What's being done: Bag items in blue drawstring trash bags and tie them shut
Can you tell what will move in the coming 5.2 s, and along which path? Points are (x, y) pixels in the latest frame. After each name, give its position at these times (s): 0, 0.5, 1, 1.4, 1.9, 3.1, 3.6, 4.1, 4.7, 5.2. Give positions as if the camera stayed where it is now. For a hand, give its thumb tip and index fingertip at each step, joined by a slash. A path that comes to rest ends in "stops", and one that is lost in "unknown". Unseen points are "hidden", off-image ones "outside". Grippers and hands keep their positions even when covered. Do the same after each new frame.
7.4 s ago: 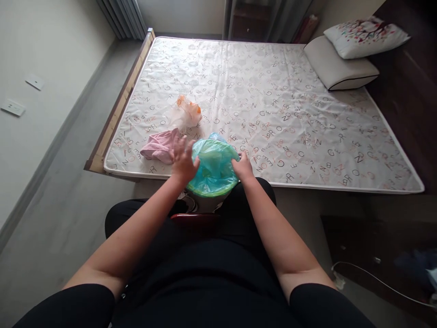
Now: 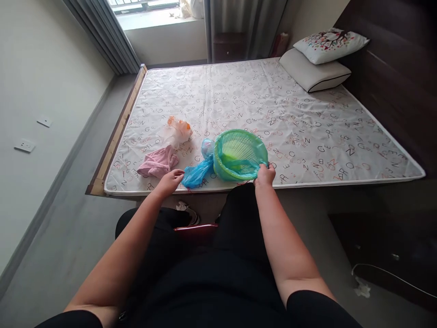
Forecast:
green plastic basket: (240, 156) (254, 157) (228, 152) (219, 151) (219, 151) (219, 151) (219, 151) (219, 151) (219, 151) (216, 157)
blue trash bag with red drawstring: (241, 161) (256, 160) (230, 154) (224, 153) (224, 153) (224, 153) (224, 153) (224, 153) (224, 153) (216, 159)
filled blue trash bag: (200, 168) (205, 160) (195, 151) stops
white and orange plastic bag: (177, 132) (177, 132) (177, 132) (177, 132) (177, 132) (207, 164) (184, 164) (224, 156) (216, 159) (216, 159)
left hand: (183, 174)/(185, 173) (211, 173)/(215, 161) (195, 160)/(192, 154) (176, 141)/(168, 129) (168, 130)/(168, 129) (203, 160)/(196, 145) (186, 156)/(181, 156) (205, 168)/(204, 160) (197, 176)/(194, 176) (195, 164)/(201, 169)
right hand: (261, 163)/(263, 160) (275, 168)/(278, 166) (249, 162)/(251, 162) (241, 154)/(250, 157) (249, 158)/(252, 158) unknown

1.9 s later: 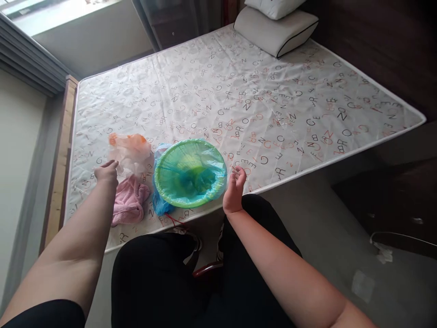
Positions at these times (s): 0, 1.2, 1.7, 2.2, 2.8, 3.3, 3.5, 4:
green plastic basket: (190, 174) (190, 174) (190, 174) (190, 174) (190, 174) (191, 183) (194, 183) (191, 189)
blue trash bag with red drawstring: (190, 176) (190, 176) (190, 176) (190, 176) (190, 176) (191, 186) (193, 185) (190, 193)
white and orange plastic bag: (131, 154) (176, 206) (142, 219) (195, 192) (191, 185) (191, 185) (193, 184) (188, 193)
left hand: (119, 161)/(118, 161) (152, 234)/(140, 201) (124, 230)/(122, 224) (163, 238)/(165, 213) (174, 215)/(171, 214) (167, 198)/(178, 200) (181, 201)/(190, 204) (180, 204)/(184, 208)

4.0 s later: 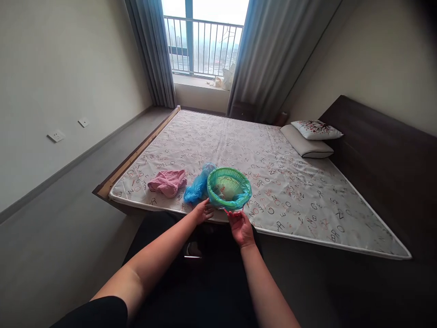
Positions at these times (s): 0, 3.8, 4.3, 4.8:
green plastic basket: (229, 190) (211, 209) (212, 210) (224, 200)
blue trash bag with red drawstring: (229, 190) (211, 211) (219, 211) (223, 207)
white and orange plastic bag: (227, 190) (212, 209) (215, 212) (221, 209)
left hand: (210, 198)/(211, 202) (221, 186)/(215, 185) (222, 198)/(224, 199) (206, 206)/(209, 204)
right hand: (239, 211)/(240, 214) (231, 220)/(234, 209) (232, 218)/(235, 209) (239, 216)/(239, 210)

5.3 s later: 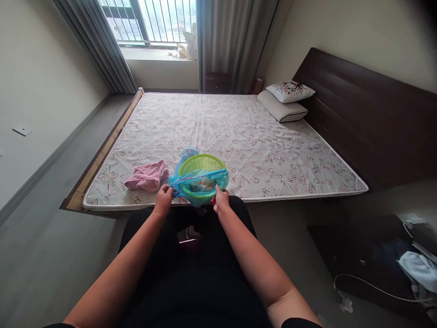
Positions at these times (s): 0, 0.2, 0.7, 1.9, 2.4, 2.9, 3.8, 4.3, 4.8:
blue trash bag with red drawstring: (197, 185) (196, 190) (198, 183) (201, 188) (194, 180) (197, 174) (199, 185) stops
right hand: (218, 185)/(218, 187) (217, 184)/(219, 187) (232, 172)/(236, 170) (233, 160)/(229, 157) (249, 159)/(247, 154) (248, 156)/(253, 142) (195, 173)/(194, 164) (208, 175)/(206, 178) (198, 177)/(198, 174)

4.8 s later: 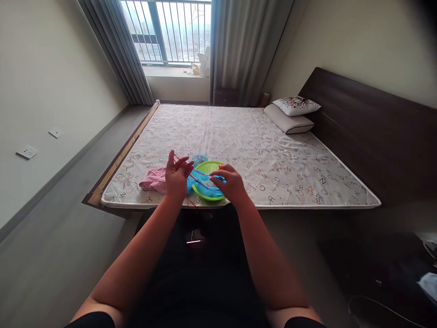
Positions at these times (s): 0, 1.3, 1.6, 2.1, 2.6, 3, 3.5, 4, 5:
blue trash bag with red drawstring: (208, 186) (215, 187) (214, 189) (211, 185) (212, 185) (212, 186) (214, 184) (209, 182) (211, 198)
left hand: (187, 159)/(172, 149) (213, 182)/(215, 162) (222, 185)/(218, 165) (220, 196)/(223, 180) (206, 196)/(220, 188) (189, 170)/(194, 170) (177, 165)/(180, 164) (194, 153)/(196, 162) (202, 160)/(202, 185)
right hand: (209, 178)/(209, 175) (246, 158)/(232, 155) (248, 158)/(236, 155) (254, 159)/(245, 154) (257, 161)/(254, 158) (258, 168)/(259, 163) (262, 160)/(272, 152) (195, 189)/(194, 185) (205, 177)/(204, 175)

